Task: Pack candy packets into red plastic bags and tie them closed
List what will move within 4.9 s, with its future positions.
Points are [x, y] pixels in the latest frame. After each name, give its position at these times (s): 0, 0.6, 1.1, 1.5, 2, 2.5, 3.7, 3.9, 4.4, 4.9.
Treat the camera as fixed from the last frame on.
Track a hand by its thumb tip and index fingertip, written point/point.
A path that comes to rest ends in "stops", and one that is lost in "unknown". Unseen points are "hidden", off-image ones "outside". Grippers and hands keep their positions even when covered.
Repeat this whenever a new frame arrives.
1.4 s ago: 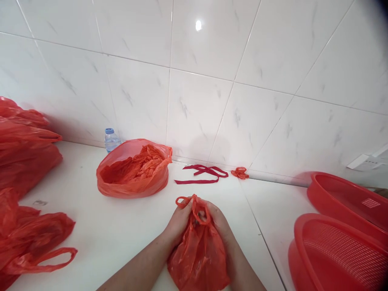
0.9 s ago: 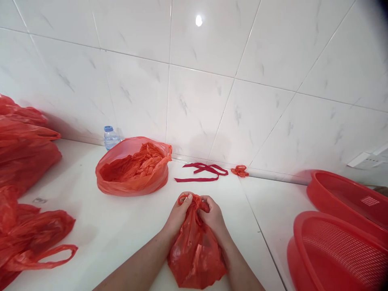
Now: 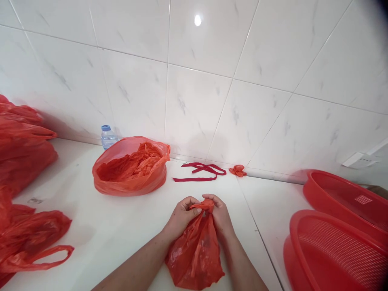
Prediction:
filled red plastic bag: [195, 248] [196, 248] [197, 240] [209, 226] [207, 227] [211, 230] outside outside outside outside
left hand: [202, 209]/[200, 209] [200, 207]/[196, 209] [188, 197]/[187, 200] [185, 209]/[184, 211] [173, 186]/[180, 186] [203, 245]/[205, 198] outside [42, 253]/[31, 231] [121, 170]/[132, 161] [112, 157]/[117, 160]
right hand: [205, 205]/[203, 197] [207, 205]/[205, 198] [221, 196]/[222, 196] [238, 199]/[238, 197] [243, 195]/[242, 195] [219, 195]/[216, 203] [215, 197]/[211, 198] stops

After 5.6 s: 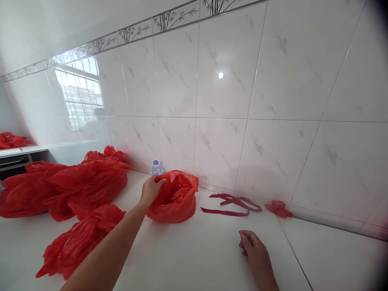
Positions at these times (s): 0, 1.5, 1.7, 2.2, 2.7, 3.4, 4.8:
red plastic bag: [164, 188] [218, 244] [222, 239] [229, 236] [231, 225] [227, 232] [241, 271]
left hand: [165, 179]/[161, 184] [233, 290]/[229, 272] [224, 268]/[219, 258] [211, 240]/[208, 228] [219, 244]/[219, 241] [204, 222]/[204, 214] [212, 232]/[215, 232]
right hand: [241, 234]/[240, 235] [226, 241]/[224, 238] [236, 235]/[235, 234] [249, 237]/[254, 244] [227, 243]/[234, 250] [269, 266]/[274, 263] [243, 262]/[237, 262]

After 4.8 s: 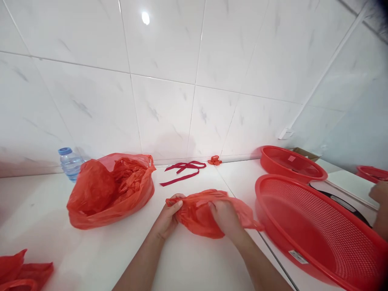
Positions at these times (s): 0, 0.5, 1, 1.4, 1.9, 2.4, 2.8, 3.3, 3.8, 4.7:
red plastic bag: [209, 213] [208, 210] [219, 241] [210, 232] [212, 225] [210, 231] [207, 231] [203, 231] [201, 230] [197, 226]
left hand: [183, 200]/[184, 200] [207, 220]/[213, 215] [189, 236]/[204, 222] [184, 250]/[204, 225] [212, 256]/[215, 252] [197, 237]/[203, 231] [180, 218]/[178, 206] [176, 218]/[172, 219] [167, 213]/[163, 220] [163, 208]/[162, 221]
right hand: [209, 207]/[203, 209] [217, 217]/[222, 219] unknown

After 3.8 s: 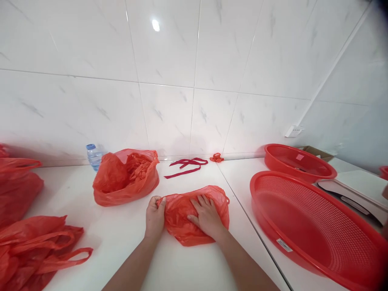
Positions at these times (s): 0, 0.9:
right hand: [188, 216]/[192, 199] [195, 208]/[192, 197]

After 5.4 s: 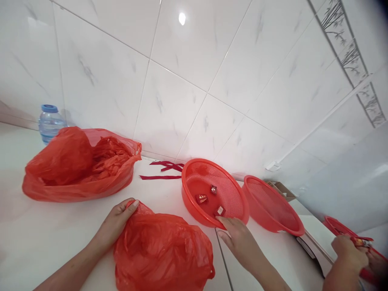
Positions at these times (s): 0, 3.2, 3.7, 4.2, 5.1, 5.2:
red plastic bag: [162, 252] [165, 238] stops
red perforated plastic basket: [214, 194] [269, 258] stops
small red candy packets: [211, 200] hidden hidden hidden [163, 231] [163, 231]
left hand: [139, 203]/[135, 216] [133, 200]/[131, 210] stops

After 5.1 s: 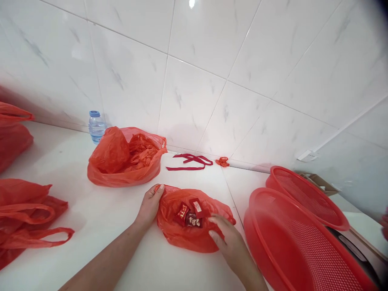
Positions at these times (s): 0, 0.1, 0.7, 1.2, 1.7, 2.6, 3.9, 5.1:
left hand: [166, 187]/[166, 195] [165, 186]/[166, 195] [165, 186]/[166, 194] [166, 186]/[165, 194] [166, 186]/[167, 195] [166, 186]/[166, 195] [169, 186]/[168, 192] [172, 195]/[170, 190]
right hand: [215, 230]/[209, 219] [214, 236]/[204, 224] [224, 247]/[222, 240] [235, 232]/[242, 217] [219, 203]/[217, 201] [209, 236]/[199, 214] [275, 246]/[282, 229] [224, 212]/[235, 195]

